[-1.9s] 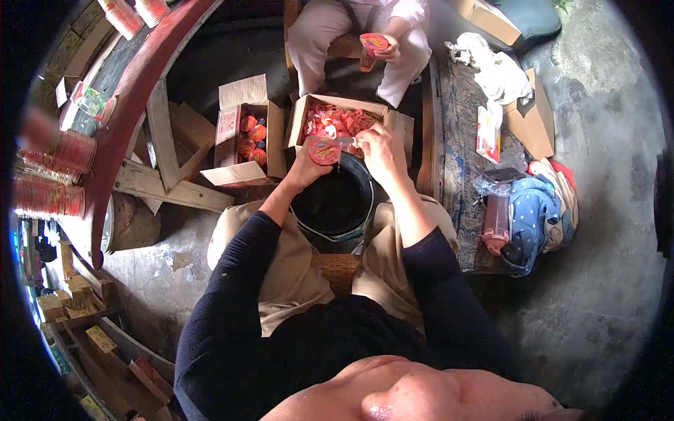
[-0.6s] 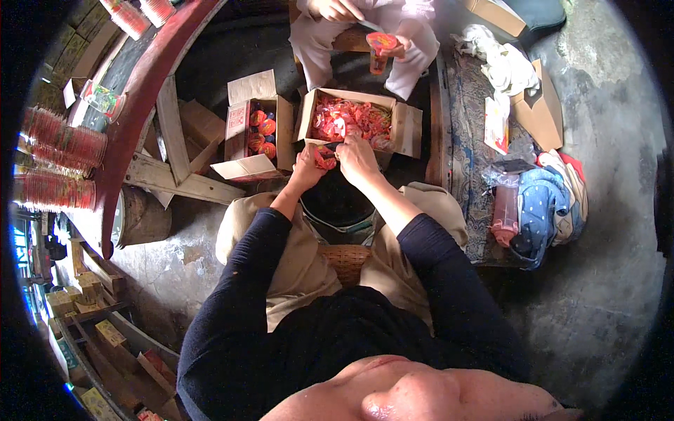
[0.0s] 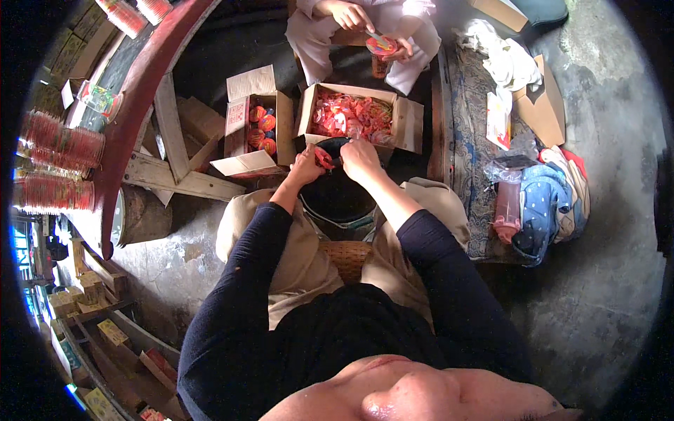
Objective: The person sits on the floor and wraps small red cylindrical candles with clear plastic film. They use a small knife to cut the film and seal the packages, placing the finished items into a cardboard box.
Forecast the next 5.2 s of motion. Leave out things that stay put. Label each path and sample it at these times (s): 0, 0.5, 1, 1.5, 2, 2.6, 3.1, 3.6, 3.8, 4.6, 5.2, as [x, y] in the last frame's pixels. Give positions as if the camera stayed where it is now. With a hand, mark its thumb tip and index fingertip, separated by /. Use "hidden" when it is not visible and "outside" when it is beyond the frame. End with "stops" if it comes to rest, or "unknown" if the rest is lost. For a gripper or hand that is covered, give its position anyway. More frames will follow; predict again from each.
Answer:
clear plastic cup with red film lid: [321, 159] [323, 169] [325, 173] [324, 178] [324, 180] [324, 180] [323, 189] [324, 179] [321, 162] [321, 141] [315, 138]
small knife: hidden [356, 150] [351, 151] [351, 152] [350, 153] [348, 155] [357, 155] [359, 152] [350, 143] [371, 178] [360, 142]
left hand: [328, 169]/[320, 151] [324, 179]/[322, 165] [324, 183]/[321, 170] [322, 188]/[318, 174] [320, 189]/[317, 176] [321, 187]/[319, 174] [312, 198]/[316, 190] [325, 189]/[323, 173] [326, 169]/[322, 150] [319, 154]/[312, 131] [316, 148]/[308, 126]
right hand: [348, 156]/[351, 158] [368, 147]/[369, 147] [364, 145]/[366, 145] [367, 147]/[365, 144] [365, 149]/[364, 146] [363, 150]/[363, 148] [370, 149]/[374, 148] [371, 148]/[375, 149] [366, 143]/[368, 142] [375, 182]/[382, 177] [361, 142]/[363, 140]

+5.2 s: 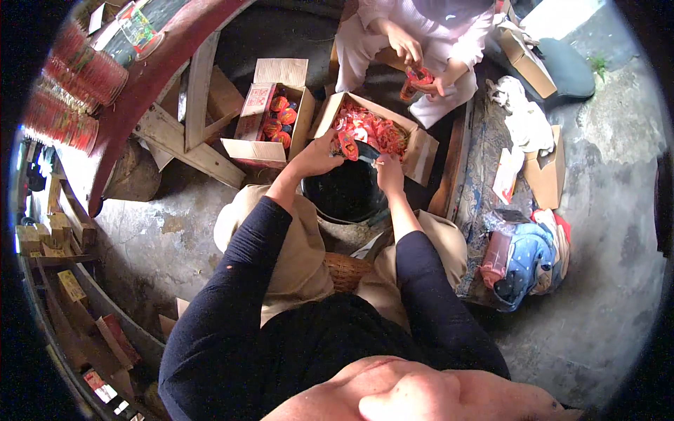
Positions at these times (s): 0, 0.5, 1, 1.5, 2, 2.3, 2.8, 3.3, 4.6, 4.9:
small knife: [377, 162] [383, 146] [371, 151] [363, 156] [366, 155] [363, 153] stops
left hand: [342, 158]/[339, 134] [355, 161]/[344, 134] [353, 156]/[350, 134] [349, 170]/[353, 156] [357, 163]/[352, 136] [349, 159]/[345, 139] [350, 159]/[347, 134] [350, 165]/[350, 147] [350, 155]/[345, 130] [346, 161]/[346, 142]
right hand: [378, 162]/[380, 160] [394, 152]/[398, 145] [381, 159]/[382, 155] [376, 163]/[374, 158] [380, 165]/[378, 157] [380, 164]/[379, 157] [380, 163]/[379, 159] [373, 163]/[373, 160] stops

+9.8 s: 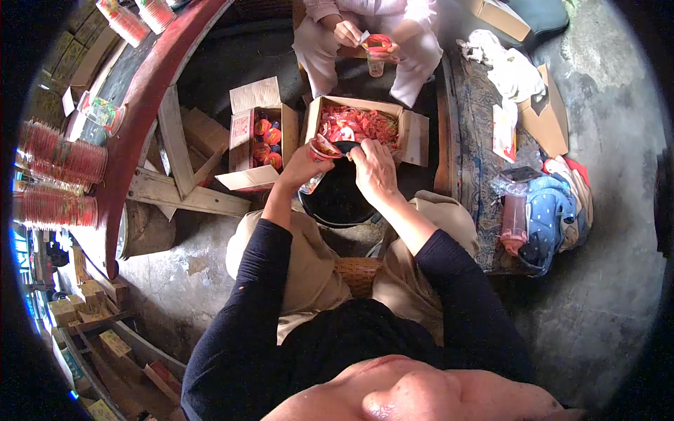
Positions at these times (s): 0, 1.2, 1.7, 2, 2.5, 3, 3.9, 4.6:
left hand: [333, 166]/[329, 149] [333, 160]/[322, 136] [332, 167]/[328, 150] [335, 160]/[326, 142] [333, 162]/[325, 144] [329, 159]/[320, 138] [331, 160]/[320, 140] [335, 163]/[327, 145]

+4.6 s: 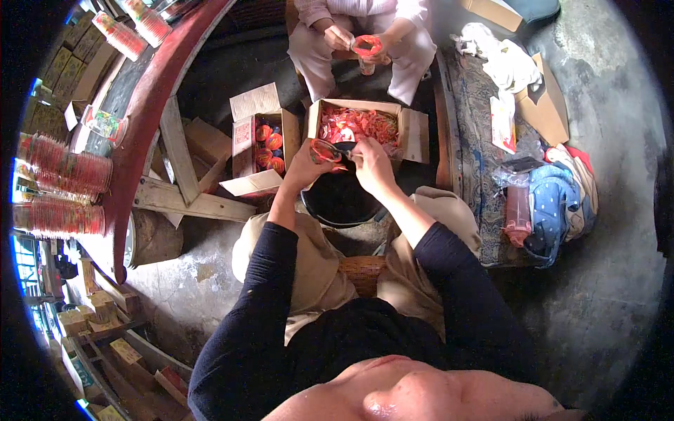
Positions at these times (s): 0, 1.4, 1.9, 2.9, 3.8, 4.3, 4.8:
clear plastic cup with red film lid: [323, 154] [338, 147] [333, 146] [332, 142] [309, 139] stops
small knife: [341, 151] [348, 132] [347, 135] [350, 132] [357, 138] [351, 145] [343, 147]
left hand: [334, 164]/[325, 147] [338, 161]/[326, 139] [340, 160]/[324, 136] [319, 145]/[333, 154] [318, 135]/[304, 134] [320, 133]/[310, 130] [316, 130]/[300, 126]
right hand: [359, 157]/[358, 153] [354, 139]/[359, 135] [349, 143]/[349, 146] [352, 142]/[351, 143] [366, 142]/[370, 140] [360, 153]/[360, 147] [354, 158]/[353, 152]

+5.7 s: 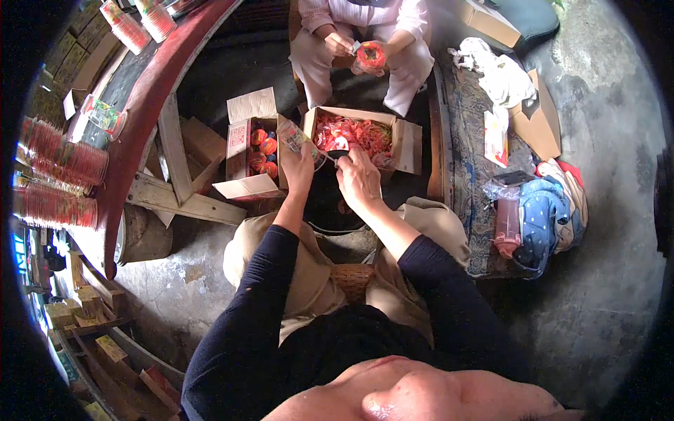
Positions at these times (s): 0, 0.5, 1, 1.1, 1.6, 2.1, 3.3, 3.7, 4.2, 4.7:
small knife: [331, 158] [334, 159] [336, 161] [333, 160] [329, 161] [335, 164] [339, 167] [336, 163] [344, 166] [344, 163]

